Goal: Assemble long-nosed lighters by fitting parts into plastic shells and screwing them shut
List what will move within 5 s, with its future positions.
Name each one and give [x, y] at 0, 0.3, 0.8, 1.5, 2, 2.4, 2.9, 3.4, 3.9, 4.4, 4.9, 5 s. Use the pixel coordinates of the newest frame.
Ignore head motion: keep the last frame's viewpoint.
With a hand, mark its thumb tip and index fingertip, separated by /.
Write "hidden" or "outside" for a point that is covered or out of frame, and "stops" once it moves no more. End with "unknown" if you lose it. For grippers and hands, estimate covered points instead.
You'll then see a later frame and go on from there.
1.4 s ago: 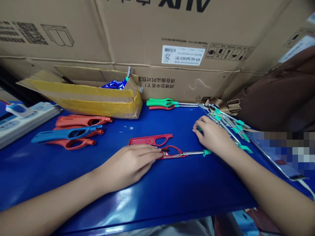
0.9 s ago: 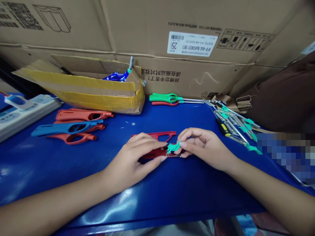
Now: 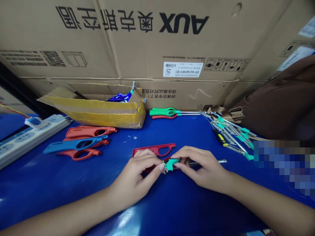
left hand: [163, 167]/[167, 173] [164, 164]/[167, 175] [163, 167]/[167, 166] [161, 170]/[168, 162] [161, 170]/[168, 163] [161, 171]/[169, 165] [160, 174]/[168, 166] [161, 174]/[168, 167] [161, 174]/[168, 167] [162, 174]/[170, 169] [158, 178]/[173, 168] [158, 178]/[173, 168]
right hand: [178, 166]/[172, 164] [179, 168]/[169, 164] [180, 163]/[178, 164] [185, 162]/[183, 165] [182, 164]/[181, 167] [181, 167]/[181, 171] [180, 168]/[181, 172] [180, 170]/[180, 173] [181, 171]/[180, 175] [183, 171]/[181, 175] [182, 171]/[181, 173] [182, 170]/[180, 172]

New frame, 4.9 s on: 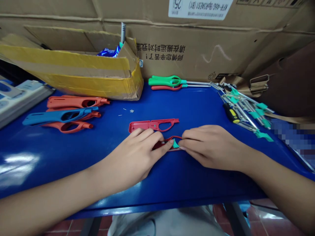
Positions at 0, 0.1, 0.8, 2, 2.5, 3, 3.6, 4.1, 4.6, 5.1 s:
green plastic trigger: [175, 144] [175, 144] [174, 143] [176, 138] stops
clear lighter fuel tank: hidden hidden hidden hidden hidden [185, 128] [173, 144] [174, 134] [169, 148] [162, 142]
red shell half with metal nozzle: [165, 144] [165, 144] [165, 143] [171, 139] [171, 139] [168, 142] stops
left hand: [157, 153]/[174, 144] [157, 153]/[174, 144] [155, 153]/[173, 143] [160, 146]/[173, 138] [162, 146]/[174, 136] [168, 153]/[174, 135] [172, 148]/[173, 137] [166, 140]/[167, 134] [165, 152]/[174, 144] [162, 147]/[169, 141]
right hand: [185, 147]/[182, 148] [184, 146]/[181, 147] [179, 144]/[181, 146] [232, 113]/[228, 106] [245, 120]/[246, 121] [191, 130]/[183, 124] [178, 149]/[175, 142] [181, 139]/[181, 131] [177, 157]/[178, 144] [179, 148]/[178, 142]

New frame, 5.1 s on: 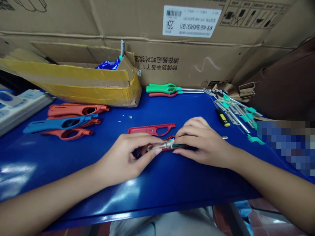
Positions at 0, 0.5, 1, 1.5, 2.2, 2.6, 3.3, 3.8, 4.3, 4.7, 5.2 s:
right hand: [176, 151]/[175, 146] [175, 146]/[175, 147] [177, 145]/[180, 145] [177, 147]/[178, 148] [177, 149]/[179, 153] [177, 149]/[179, 153] [177, 149]/[178, 154] stops

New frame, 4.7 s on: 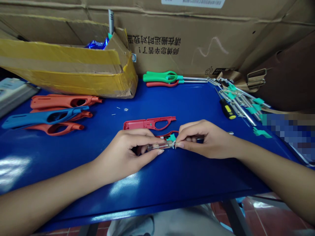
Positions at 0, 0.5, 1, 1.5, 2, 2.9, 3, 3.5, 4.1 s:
green plastic trigger: [172, 138] [172, 138] [172, 138] [172, 138] [172, 138] [172, 138] [172, 138] [172, 138] [173, 132]
clear lighter fuel tank: [159, 146] [160, 146] [159, 144] [160, 143] [159, 142] [157, 139] [156, 138] [154, 137] [155, 135]
left hand: [162, 150]/[170, 144] [162, 150]/[169, 143] [160, 148]/[167, 140] [161, 147]/[167, 140] [162, 146]/[167, 139] [158, 143]/[164, 135] [157, 142]/[161, 133] [154, 141]/[159, 135] [153, 140]/[162, 134]
right hand: [177, 146]/[177, 150] [177, 146]/[176, 150] [177, 142]/[177, 145] [176, 141]/[177, 146] [177, 140]/[176, 143] [179, 144]/[168, 135] [179, 143]/[167, 133] [179, 138]/[169, 129] [178, 140]/[167, 131]

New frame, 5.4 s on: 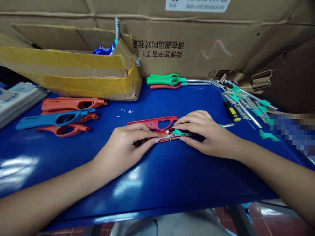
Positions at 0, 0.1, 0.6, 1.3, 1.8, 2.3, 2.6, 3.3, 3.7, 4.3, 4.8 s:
green plastic trigger: [178, 133] [177, 133] [179, 136] [183, 137] [180, 136] [180, 135] [181, 134] [182, 135] [179, 135] [173, 135] [173, 135]
clear lighter fuel tank: [160, 138] [161, 138] [161, 140] [164, 141] [164, 141] [164, 141] [164, 141] [162, 139] [167, 140] hidden hidden
left hand: [159, 140]/[164, 135] [159, 140]/[164, 136] [158, 144]/[164, 140] [160, 147]/[166, 141] [159, 146]/[165, 141] [159, 144]/[165, 141] [159, 145]/[165, 142] [158, 145]/[165, 133] [160, 148]/[171, 138] [148, 147]/[171, 139] [148, 148]/[170, 138]
right hand: [182, 138]/[173, 131] [182, 138]/[172, 132] [182, 141]/[172, 134] [178, 139]/[175, 141] [178, 138]/[174, 138] [178, 136]/[176, 133] [176, 135]/[176, 130] [187, 132]/[182, 125] [183, 134]/[178, 126] [189, 139]/[183, 140] [193, 134]/[189, 136]

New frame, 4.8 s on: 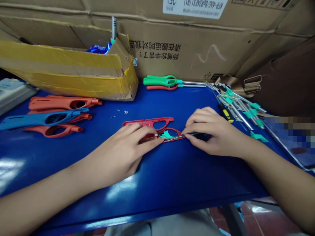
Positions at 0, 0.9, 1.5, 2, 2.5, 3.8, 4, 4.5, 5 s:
red shell cover half: [149, 123] [151, 123] [147, 122] [148, 123] [149, 123] [166, 130] [167, 128] [167, 131] [164, 137]
red shell half with metal nozzle: [158, 136] [161, 141] [161, 141] [161, 141] [161, 141] [161, 141] [161, 141] [161, 141] [164, 144]
left hand: [143, 149]/[166, 140] [144, 137]/[156, 130] [130, 130]/[131, 130] [138, 133]/[140, 128] [147, 138]/[149, 132] [145, 139]/[149, 134] [145, 141]/[152, 130] [148, 144]/[154, 130] [148, 148]/[154, 138]
right hand: [188, 135]/[185, 137] [189, 120]/[187, 122] [187, 123]/[183, 122] [171, 169]/[153, 150] [172, 169]/[153, 149] [183, 128]/[178, 129] [183, 124]/[182, 127] [183, 127]/[175, 120] [178, 141]/[171, 129]

